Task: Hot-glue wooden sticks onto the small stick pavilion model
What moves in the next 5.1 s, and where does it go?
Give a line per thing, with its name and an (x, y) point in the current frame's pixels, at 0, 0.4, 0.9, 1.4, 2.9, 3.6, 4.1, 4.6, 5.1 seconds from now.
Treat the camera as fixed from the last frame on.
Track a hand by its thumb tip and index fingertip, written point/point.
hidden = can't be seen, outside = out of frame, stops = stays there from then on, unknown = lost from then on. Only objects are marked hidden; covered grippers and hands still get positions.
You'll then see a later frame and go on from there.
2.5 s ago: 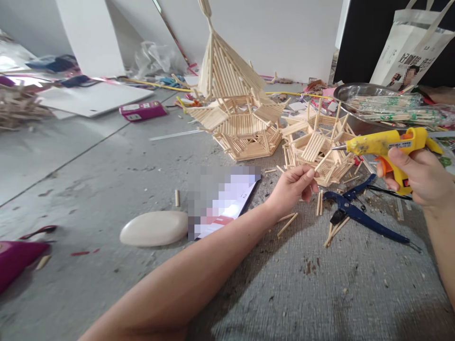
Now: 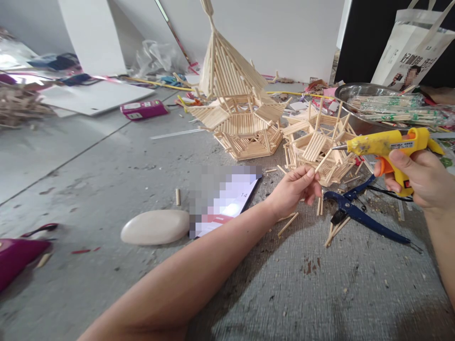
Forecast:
yellow hot glue gun: (390, 144) (390, 144) (390, 145) (390, 144) (365, 153) (365, 153) (365, 153) (394, 140) (387, 141)
short wooden stick: (323, 160) (323, 160) (323, 161) (323, 160) (316, 156) (315, 156) (316, 155) (322, 153) (322, 152)
left hand: (317, 170)/(317, 180) (317, 170)/(317, 181) (317, 171)/(317, 181) (316, 170)/(316, 179) (309, 164)/(312, 174) (309, 164)/(312, 175) (311, 164)/(312, 175) (319, 164)/(321, 175) (318, 161)/(321, 171)
right hand: (389, 151)/(381, 163) (388, 152)/(382, 164) (388, 151)/(383, 165) (387, 152)/(381, 164) (356, 164)/(357, 169) (356, 164)/(357, 167) (356, 164)/(358, 167) (383, 152)/(381, 162) (377, 152)/(377, 163)

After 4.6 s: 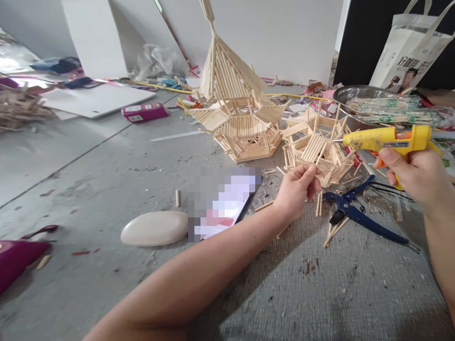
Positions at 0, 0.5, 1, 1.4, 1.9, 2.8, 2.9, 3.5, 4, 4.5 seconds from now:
yellow hot glue gun: (391, 141) (384, 142) (374, 147) (369, 149) (368, 148) (368, 149) (369, 148) (366, 149) (370, 148) (369, 147)
right hand: (380, 153)/(379, 163) (375, 153)/(374, 164) (365, 157)/(367, 168) (361, 158)/(362, 166) (360, 157)/(364, 171) (360, 158)/(363, 172) (361, 157)/(364, 171) (357, 161)/(360, 163) (361, 157)/(364, 161) (360, 158)/(364, 162)

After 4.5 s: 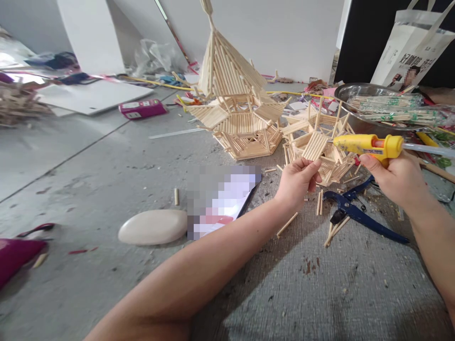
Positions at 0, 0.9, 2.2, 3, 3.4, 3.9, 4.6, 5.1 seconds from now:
yellow hot glue gun: (371, 146) (371, 147) hidden (400, 142) (401, 142) (396, 144) (394, 148) (394, 151)
short wooden stick: hidden hidden (281, 219) (281, 219) (304, 216) (336, 213) (337, 181) (321, 167)
left hand: (322, 161)/(315, 171) (321, 161)/(316, 170) (282, 201)/(280, 208) (281, 216)/(281, 217) (288, 229)/(290, 232) (332, 214)/(337, 219) (333, 193)/(336, 195) (322, 179)/(322, 181)

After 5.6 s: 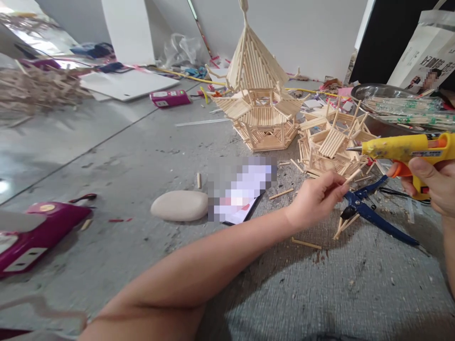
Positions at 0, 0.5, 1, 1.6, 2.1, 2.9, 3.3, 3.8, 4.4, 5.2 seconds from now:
yellow hot glue gun: (412, 149) (413, 150) (412, 145) (417, 152) (418, 150) (428, 144) (429, 146) (401, 152) (387, 155) (397, 152)
short wooden stick: (352, 176) (345, 168) (348, 168) (334, 162) (331, 160) (338, 152) (344, 148) (342, 147) (338, 149) (343, 151)
left hand: (346, 187)/(344, 191) (342, 181)/(345, 187) (346, 179)/(344, 187) (333, 169)/(339, 176) (332, 165)/(336, 172) (333, 159)/(330, 173) (338, 155)/(339, 168) (340, 152)/(338, 166) (329, 148)/(340, 164) (340, 162)/(341, 166)
right hand: (409, 160)/(401, 170) (413, 160)/(401, 171) (425, 156)/(415, 157) (412, 162)/(402, 170) (412, 160)/(402, 168) (426, 153)/(414, 166) (425, 154)/(411, 168) (392, 164)/(388, 172) (377, 166)/(378, 172) (385, 162)/(392, 176)

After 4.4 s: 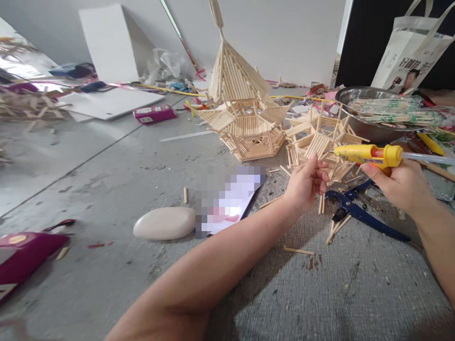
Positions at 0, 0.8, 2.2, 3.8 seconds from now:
yellow hot glue gun: (370, 154) (379, 151) (372, 152) (371, 152)
left hand: (315, 152)/(327, 167) (327, 165)/(328, 169) stops
right hand: (362, 167)/(365, 172) (369, 162)/(378, 175) (361, 164)/(361, 163) (362, 163)/(362, 161)

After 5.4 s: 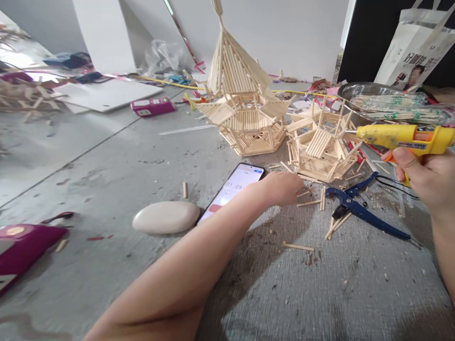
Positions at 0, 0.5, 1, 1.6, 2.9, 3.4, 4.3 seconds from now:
yellow hot glue gun: hidden hidden hidden (391, 144) (374, 151) stops
short wooden stick: (302, 194) (314, 181) (333, 160) (330, 149) stops
left hand: (292, 198)/(295, 202) (302, 191)/(305, 195) (329, 171)/(327, 181) (327, 157)/(324, 169) (328, 154)/(324, 165) stops

